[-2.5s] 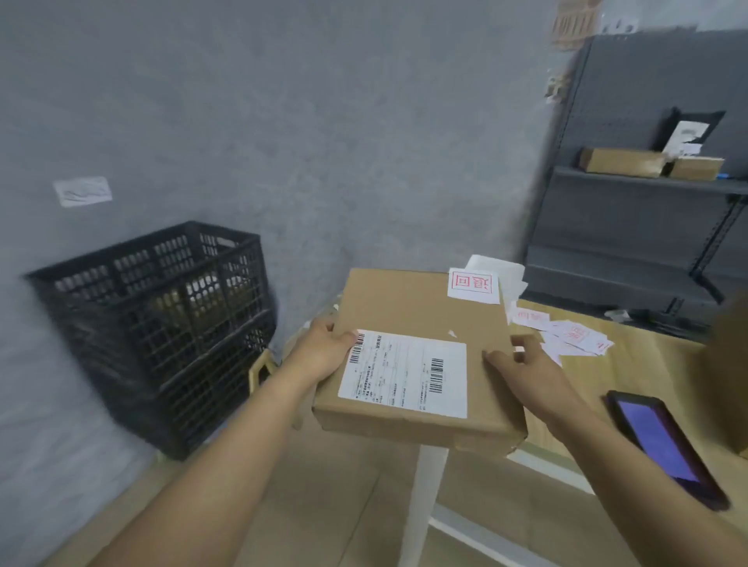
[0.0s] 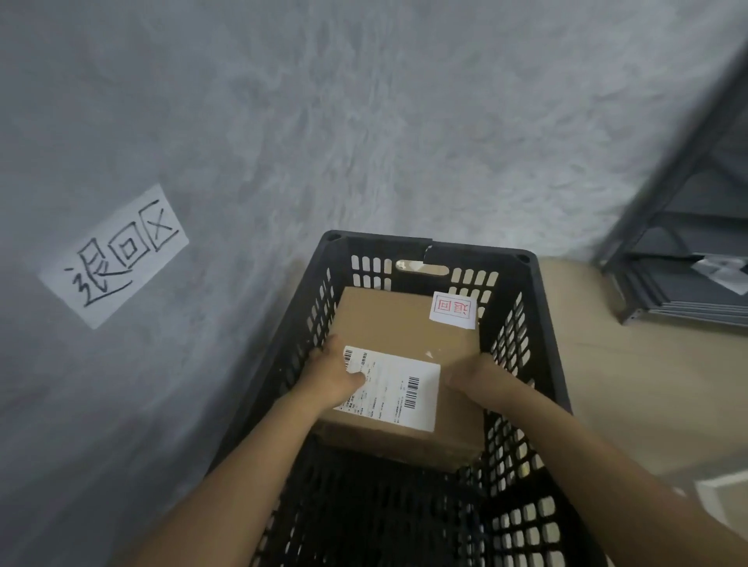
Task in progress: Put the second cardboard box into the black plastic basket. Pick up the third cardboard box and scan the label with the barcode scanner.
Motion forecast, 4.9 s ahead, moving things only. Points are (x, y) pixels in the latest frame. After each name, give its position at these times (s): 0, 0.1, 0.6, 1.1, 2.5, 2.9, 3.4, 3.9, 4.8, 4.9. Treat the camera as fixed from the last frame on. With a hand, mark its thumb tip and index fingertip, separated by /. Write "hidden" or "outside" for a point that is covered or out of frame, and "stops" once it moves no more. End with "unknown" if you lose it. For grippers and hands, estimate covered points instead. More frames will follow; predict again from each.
cardboard box with shipping label and red stamp sticker (second box): (403, 372) (402, 373) (408, 339) (408, 339) hidden hidden hidden hidden hidden hidden
left hand: (361, 373)/(341, 334) (369, 360)/(348, 317) (620, 310)/(631, 264) outside unknown
right hand: (452, 378)/(474, 364) (450, 366)/(470, 341) (724, 358)/(720, 298) unknown

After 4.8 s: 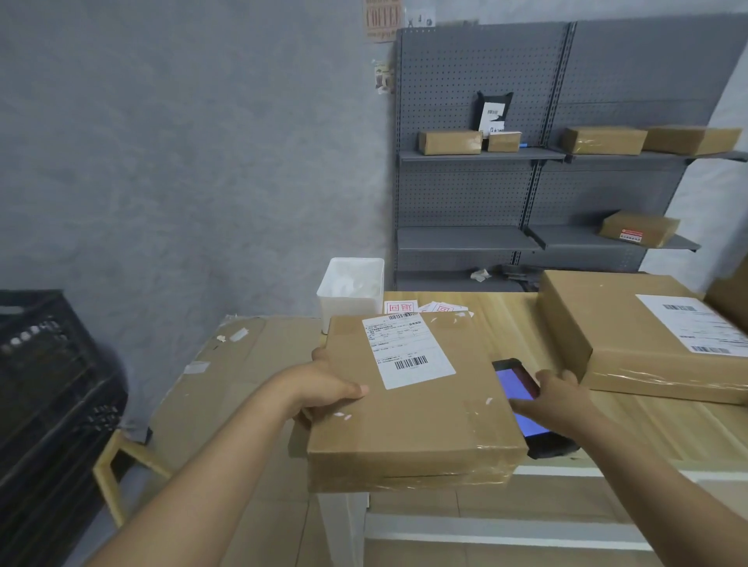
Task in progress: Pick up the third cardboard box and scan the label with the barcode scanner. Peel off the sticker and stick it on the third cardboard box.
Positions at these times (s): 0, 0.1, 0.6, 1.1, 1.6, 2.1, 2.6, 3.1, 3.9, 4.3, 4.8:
black handheld barcode scanner: (528, 406) (522, 404) (532, 350) (473, 389) (492, 409) (497, 406) (483, 377) (530, 369) (536, 409) (515, 388) (515, 388)
left hand: (367, 386)/(332, 362) (364, 388)/(331, 364) (361, 388)/(327, 361) (362, 386)/(324, 360) (361, 387)/(325, 359) (363, 388)/(328, 362) (363, 388)/(326, 357) (364, 388)/(328, 360) (351, 351)/(322, 338) (400, 298)/(398, 292) (421, 284)/(419, 285)
right hand: (504, 397)/(536, 388) (493, 407)/(534, 401) (507, 349)/(545, 365) (439, 410)/(480, 373) (453, 427)/(504, 402) (455, 416)/(508, 403) (430, 387)/(493, 380) (492, 374)/(543, 373) (498, 377)/(537, 384) (475, 313)/(478, 306) (435, 325)/(443, 303)

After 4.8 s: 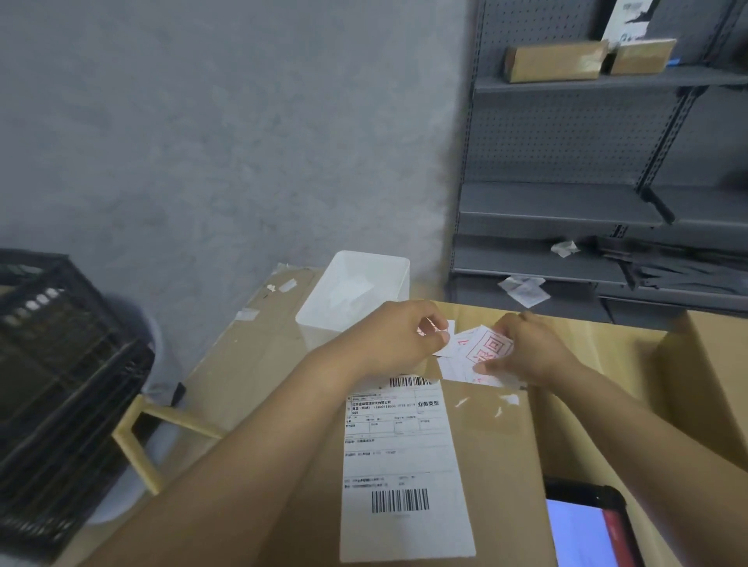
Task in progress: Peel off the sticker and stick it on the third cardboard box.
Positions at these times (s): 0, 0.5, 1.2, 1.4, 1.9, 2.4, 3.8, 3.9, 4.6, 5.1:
white sticker with red characters: (489, 348) (484, 316) (502, 307) (503, 310) (504, 325) (515, 321) (512, 344) (514, 346) (506, 351) (506, 346)
left hand: (449, 329)/(448, 325) (463, 321)/(450, 298) (442, 277)/(449, 295) (443, 273)/(450, 292) (436, 265)/(438, 272) (457, 301)/(464, 302) (503, 298)/(502, 308) (496, 299)/(498, 307) (493, 306)/(495, 314) (492, 297)/(498, 307)
right hand: (474, 367)/(493, 331) (492, 293)/(497, 297) (513, 281)/(507, 265) (511, 287)/(505, 277) (518, 298)/(512, 282) (528, 295)/(521, 274) (507, 307)/(501, 280) (506, 309)/(503, 282) (498, 316)/(488, 298) (497, 310)/(492, 289)

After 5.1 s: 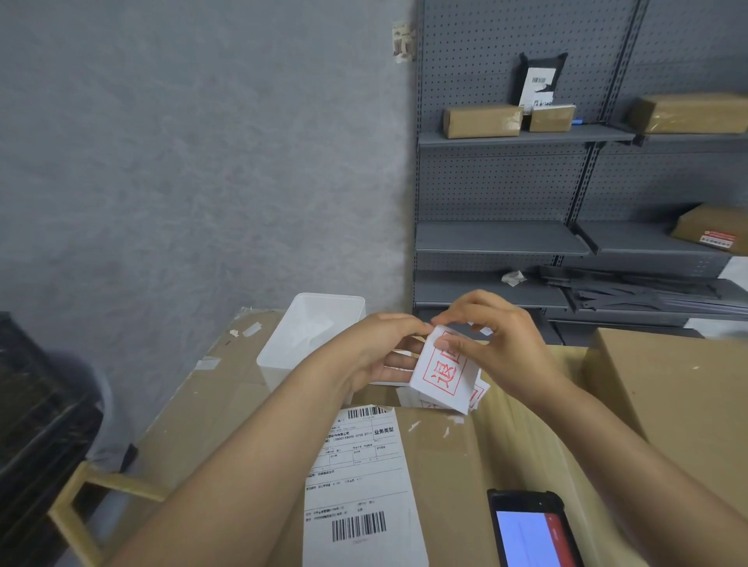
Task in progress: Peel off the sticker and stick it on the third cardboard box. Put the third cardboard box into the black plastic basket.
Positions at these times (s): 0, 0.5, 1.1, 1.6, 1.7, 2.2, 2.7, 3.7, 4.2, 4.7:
taped cardboard box with shipping label (third box): (386, 496) (386, 496) (386, 496) (386, 496) (386, 496) (386, 496) (386, 496) (371, 541) outside outside
white sticker with red characters: (445, 371) (428, 347) (508, 353) (452, 401) (444, 414) (432, 434) (433, 443) (422, 458) (189, 479) outside
left hand: (433, 328)/(439, 336) (405, 324)/(414, 330) (400, 357)/(399, 359) (392, 361)/(401, 370) (394, 351)/(402, 360) (392, 406)/(408, 392) (416, 428)/(418, 405) (260, 506)/(243, 516) outside outside
right hand: (438, 339)/(432, 321) (446, 336)/(449, 335) (527, 340)/(535, 345) (460, 374)/(470, 373) (452, 391)/(463, 385) (437, 415)/(460, 399) (444, 416)/(457, 379) (437, 552)/outside outside/(273, 544) outside

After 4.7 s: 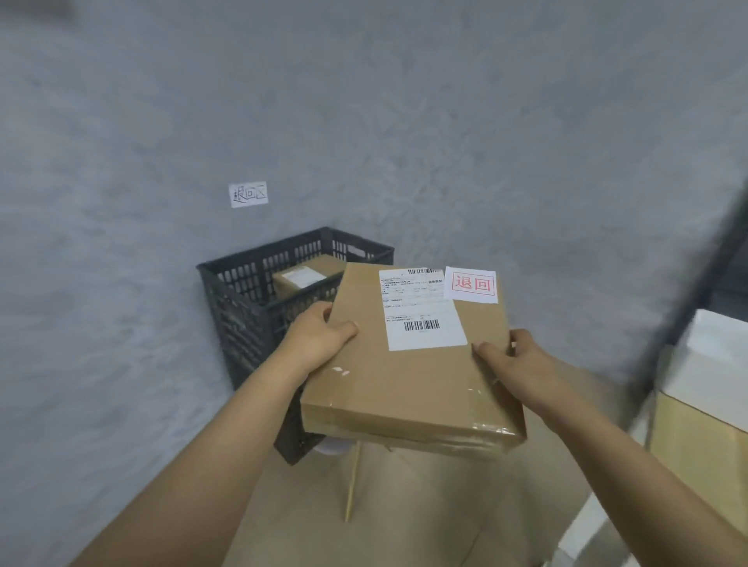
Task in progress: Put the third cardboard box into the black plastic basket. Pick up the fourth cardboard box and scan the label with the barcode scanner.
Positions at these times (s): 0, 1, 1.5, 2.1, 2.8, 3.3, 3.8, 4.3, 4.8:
taped cardboard box with shipping label (third box): (415, 353) (295, 236) (318, 262) (318, 263) (337, 255) stops
white sticker with red characters: (471, 284) (318, 190) (335, 220) (326, 223) (332, 223) hidden hidden hidden hidden
left hand: (357, 318)/(342, 305) (260, 207)/(256, 201) (291, 237)/(295, 228) (304, 239)/(308, 229) (433, 276)/(450, 262) (681, 390)/(725, 378) outside outside outside
right hand: (477, 338)/(494, 340) (325, 219)/(341, 222) (329, 253)/(349, 256) (332, 251)/(347, 243) (449, 301)/(471, 278) outside outside unknown

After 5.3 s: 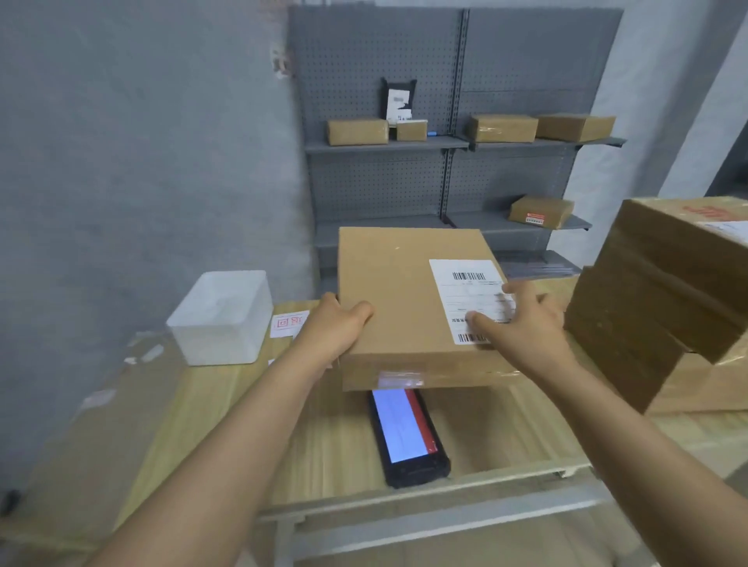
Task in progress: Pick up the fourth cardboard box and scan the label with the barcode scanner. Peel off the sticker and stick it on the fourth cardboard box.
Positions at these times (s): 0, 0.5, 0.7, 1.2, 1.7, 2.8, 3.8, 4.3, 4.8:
flat cardboard box with two-barcode label (fourth box): (423, 304) (332, 387) (311, 405) (291, 419) (290, 420) (294, 405) (313, 400) (326, 410) (322, 443)
black handheld barcode scanner: (406, 430) (407, 427) (408, 425) (409, 422) (409, 414) (408, 443) (437, 404) (423, 415) (423, 424)
left hand: (367, 299)/(349, 302) (227, 408)/(225, 408) (197, 435)/(194, 436) (180, 465)/(159, 464) (179, 463)/(163, 465) (181, 462)/(164, 470) (189, 470)/(167, 471) (181, 444)/(149, 408) (228, 342)/(236, 327)
right hand: (469, 311)/(502, 285) (368, 404)/(399, 366) (347, 425)/(373, 382) (380, 408)/(409, 389) (384, 440)/(424, 405) (346, 504)/(410, 468) (392, 428)/(436, 419) (383, 431)/(429, 415) (351, 328)/(359, 326)

